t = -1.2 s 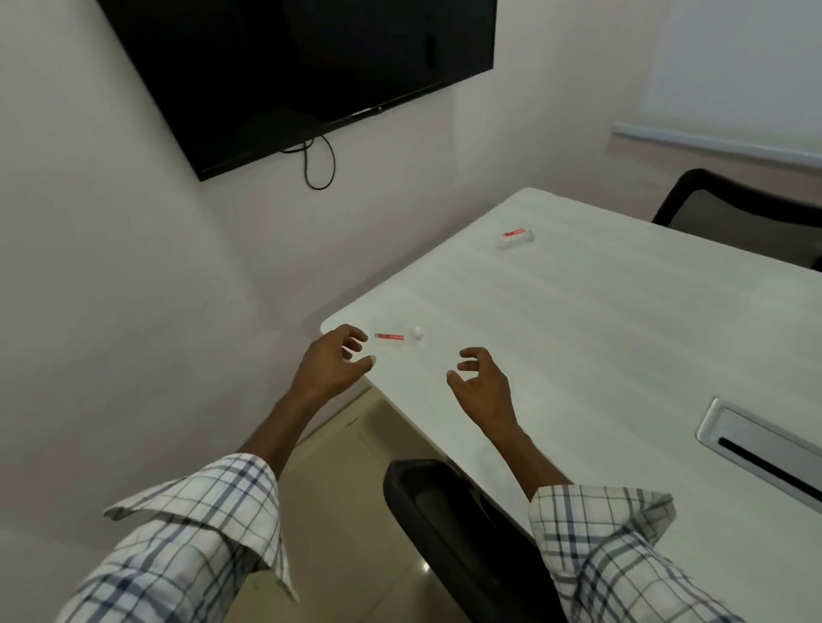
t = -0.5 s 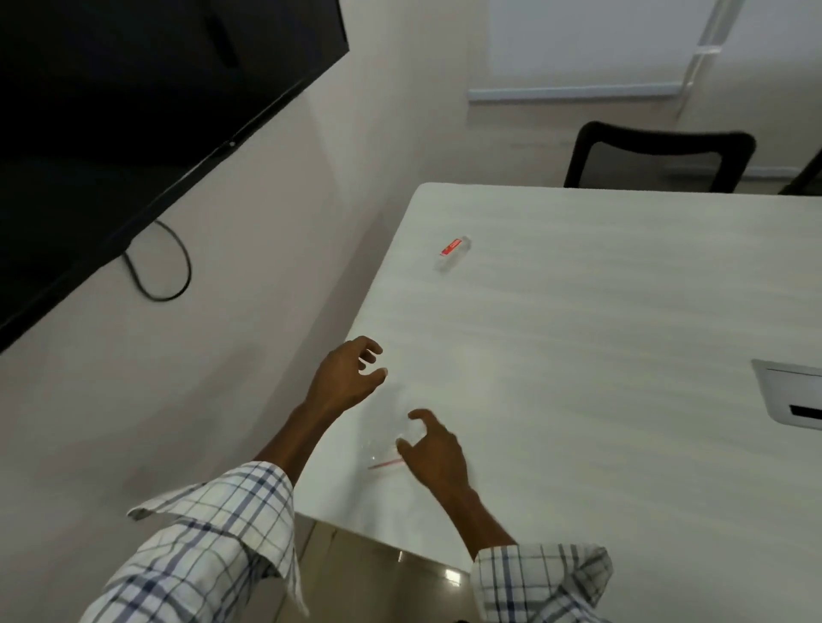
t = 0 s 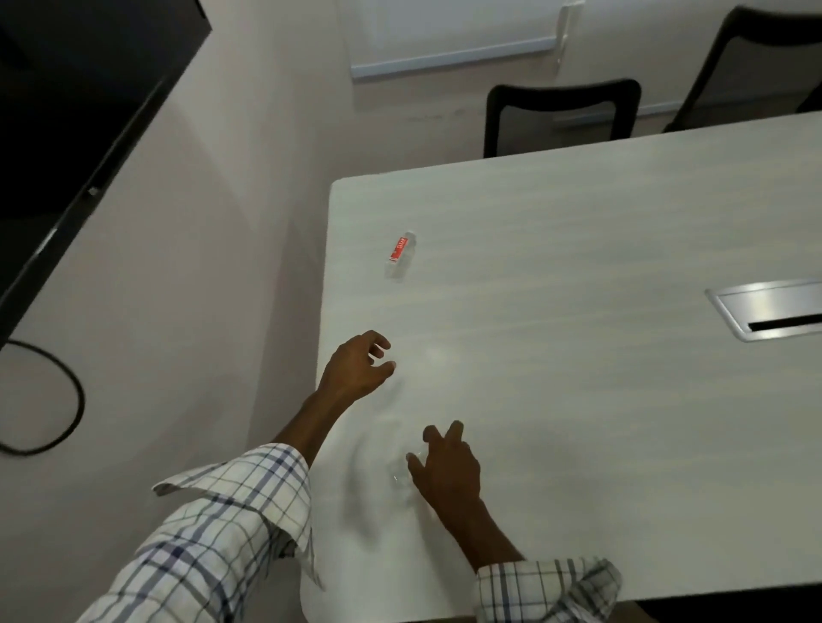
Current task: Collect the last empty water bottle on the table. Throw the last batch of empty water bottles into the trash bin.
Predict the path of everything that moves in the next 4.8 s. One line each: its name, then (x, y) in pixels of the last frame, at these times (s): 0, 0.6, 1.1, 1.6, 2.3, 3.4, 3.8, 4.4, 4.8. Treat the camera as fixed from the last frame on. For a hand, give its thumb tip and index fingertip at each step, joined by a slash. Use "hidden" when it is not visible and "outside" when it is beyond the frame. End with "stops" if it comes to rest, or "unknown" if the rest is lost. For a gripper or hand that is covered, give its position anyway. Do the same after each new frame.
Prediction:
small clear plastic bottle with red label: (411, 468) (447, 430) (460, 318) (473, 281) (670, 264) hidden hidden hidden hidden
small clear plastic bottle with red label: (401, 254) (401, 254) (401, 254) (406, 248) (583, 233) outside outside outside outside
left hand: (395, 364)/(388, 349) (404, 365)/(400, 352) (424, 291)/(414, 281) (426, 251)/(401, 236) (601, 250)/(584, 233) unknown
right hand: (410, 454)/(426, 436) (429, 447)/(452, 399) (447, 314)/(479, 291) (466, 272)/(488, 252) (666, 263)/(705, 243) unknown

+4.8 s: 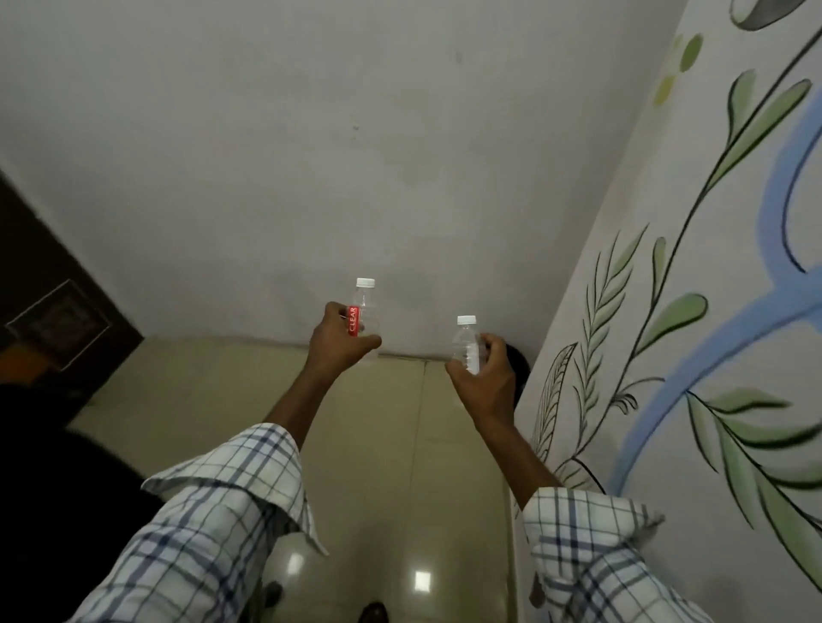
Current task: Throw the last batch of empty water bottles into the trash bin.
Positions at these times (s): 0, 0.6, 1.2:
small clear plastic bottle with red label: (466, 357) (504, 274) (524, 316)
small clear plastic bottle with red label: (362, 317) (448, 224) (499, 282)
left hand: (378, 339)/(353, 315) (452, 247)/(441, 231) (497, 300)/(498, 289)
right hand: (451, 362)/(476, 340) (498, 270)/(518, 266) (519, 314)/(537, 316)

